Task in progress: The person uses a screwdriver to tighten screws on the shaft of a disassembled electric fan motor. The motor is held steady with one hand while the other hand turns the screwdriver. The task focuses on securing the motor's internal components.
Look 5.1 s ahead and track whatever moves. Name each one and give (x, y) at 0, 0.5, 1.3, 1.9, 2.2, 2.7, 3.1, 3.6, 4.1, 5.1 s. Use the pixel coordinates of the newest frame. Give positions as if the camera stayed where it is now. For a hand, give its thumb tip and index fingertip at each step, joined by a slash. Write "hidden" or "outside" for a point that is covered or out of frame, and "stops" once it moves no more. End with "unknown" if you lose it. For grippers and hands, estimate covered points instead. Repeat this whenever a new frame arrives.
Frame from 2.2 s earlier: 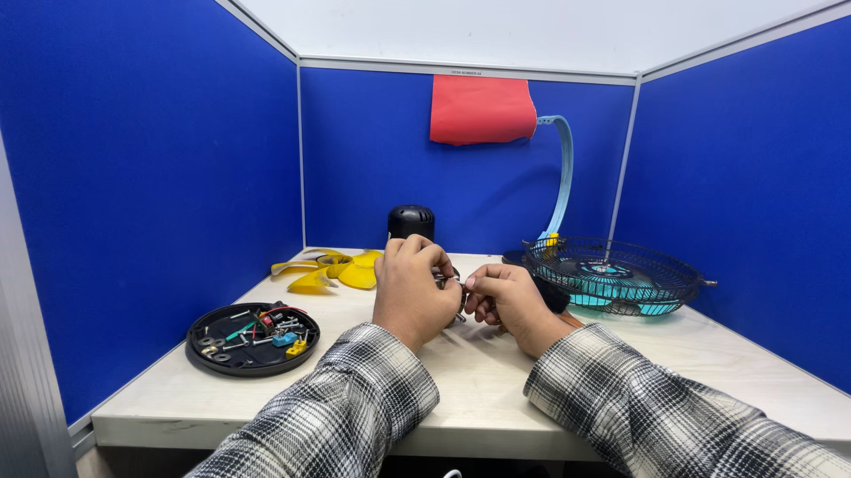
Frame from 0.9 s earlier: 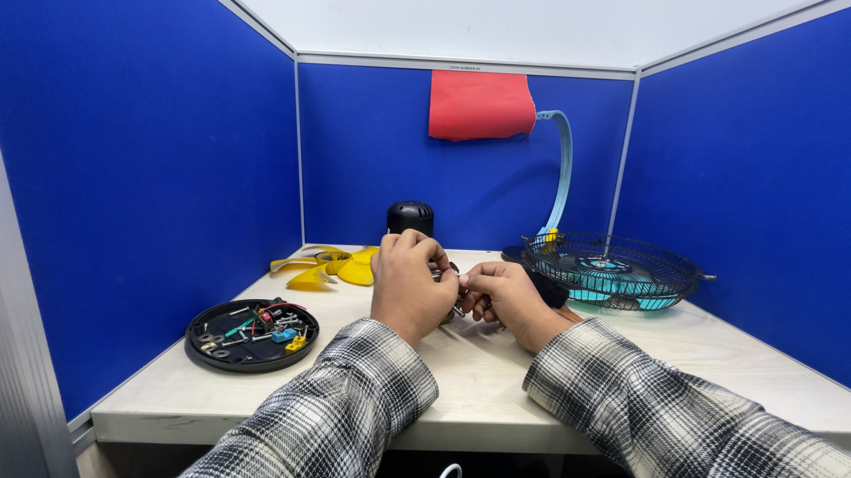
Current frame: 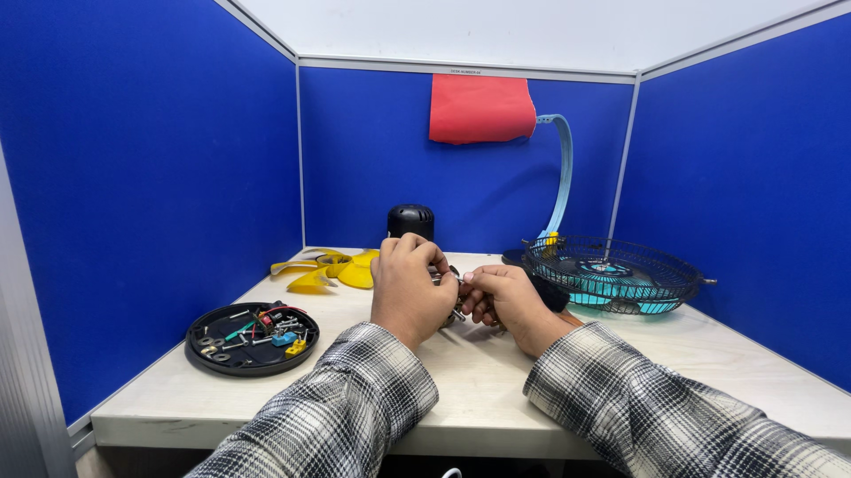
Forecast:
left hand: (445, 275)/(442, 276) (445, 275)/(440, 276) (442, 272)/(437, 273) (441, 275)/(437, 276) (441, 275)/(437, 276) (441, 273)/(437, 274) (441, 273)/(437, 274) (441, 274)/(438, 275) (407, 257)/(401, 263) (420, 269)/(413, 270)

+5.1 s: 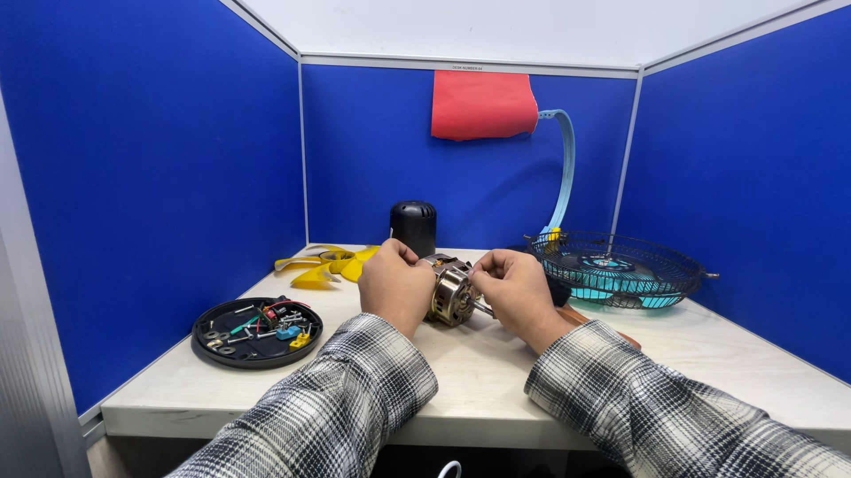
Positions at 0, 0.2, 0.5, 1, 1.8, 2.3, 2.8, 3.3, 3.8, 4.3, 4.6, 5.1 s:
long silver bolt: (464, 275) (459, 274) (439, 279) (440, 279) (438, 274) (442, 276) (437, 274) stops
right hand: (473, 275)/(473, 279) (468, 276)/(469, 280) (445, 285)/(455, 282) (450, 285)/(458, 286) (448, 278)/(456, 279) (451, 279)/(463, 275) stops

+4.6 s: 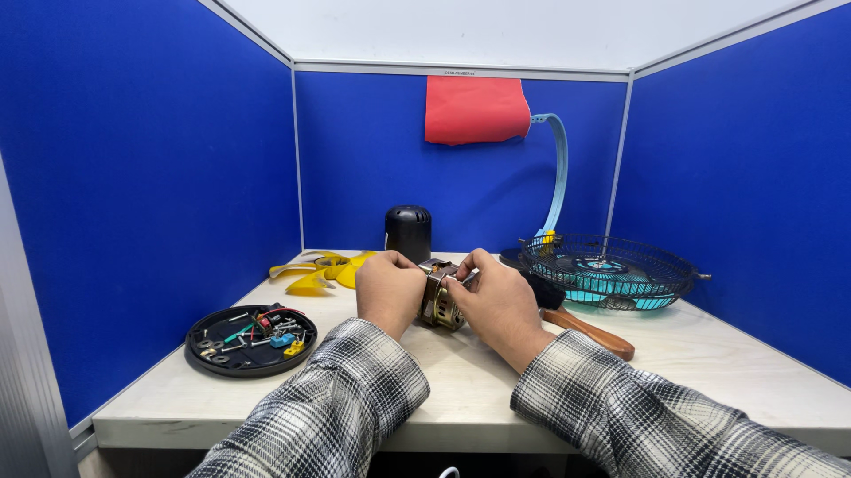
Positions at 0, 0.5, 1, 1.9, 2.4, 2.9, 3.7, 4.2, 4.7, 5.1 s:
left hand: (411, 275)/(418, 278) (409, 272)/(418, 276) (412, 271)/(418, 275) (413, 273)/(418, 277) (411, 272)/(418, 276) (411, 272)/(420, 275) (378, 268)/(380, 268) (347, 280)/(355, 278) (358, 299)/(356, 296) (398, 257)/(395, 251)

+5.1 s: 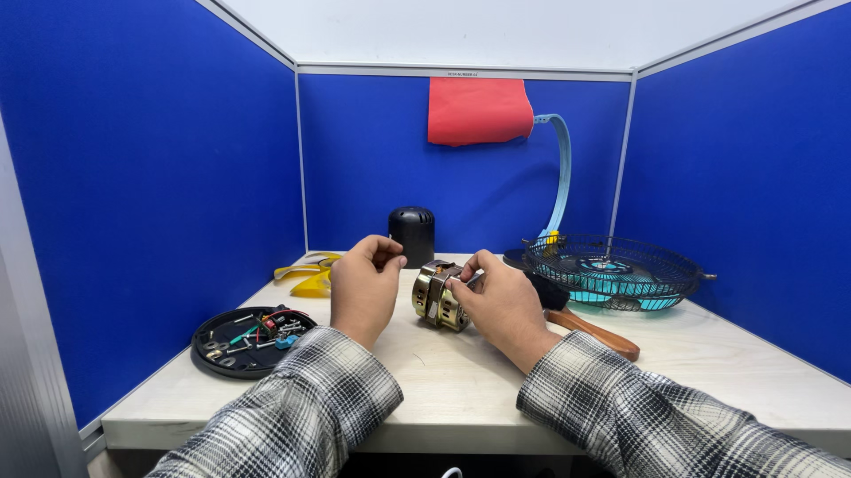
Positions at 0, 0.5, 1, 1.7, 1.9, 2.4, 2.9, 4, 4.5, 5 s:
left hand: (401, 258)/(398, 253) (425, 269)/(414, 253) (420, 279)/(417, 252) (421, 280)/(418, 255) (418, 280)/(419, 254) (421, 278)/(410, 241) (422, 279)/(410, 240) (419, 280)/(413, 244) (422, 279)/(402, 235) (420, 277)/(397, 238)

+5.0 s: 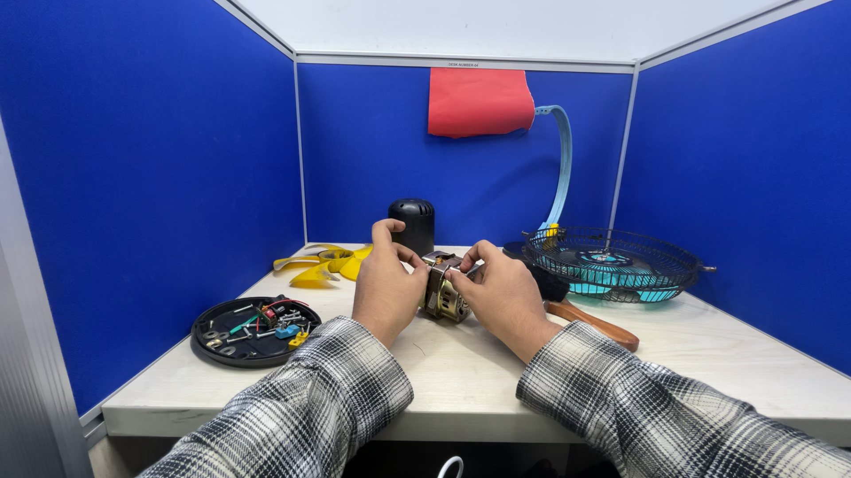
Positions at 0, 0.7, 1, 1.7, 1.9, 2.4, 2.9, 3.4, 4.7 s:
left hand: (421, 268)/(399, 229) (423, 271)/(403, 225) (424, 270)/(404, 226) (422, 271)/(410, 234) (421, 271)/(408, 235) (420, 264)/(397, 231) (420, 270)/(394, 227) (420, 269)/(396, 226) (422, 270)/(412, 254)

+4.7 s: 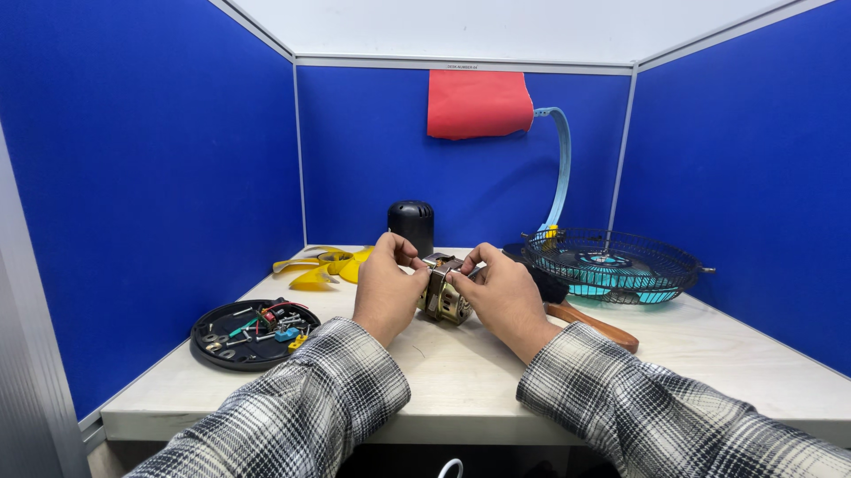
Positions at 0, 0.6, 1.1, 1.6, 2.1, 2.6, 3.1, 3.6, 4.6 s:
left hand: (422, 270)/(412, 255) (421, 269)/(402, 247) (422, 269)/(401, 246) (421, 268)/(399, 244) (425, 267)/(427, 262) (425, 266)/(426, 264) (427, 265)/(429, 259) (427, 267)/(428, 261) (427, 266)/(422, 270)

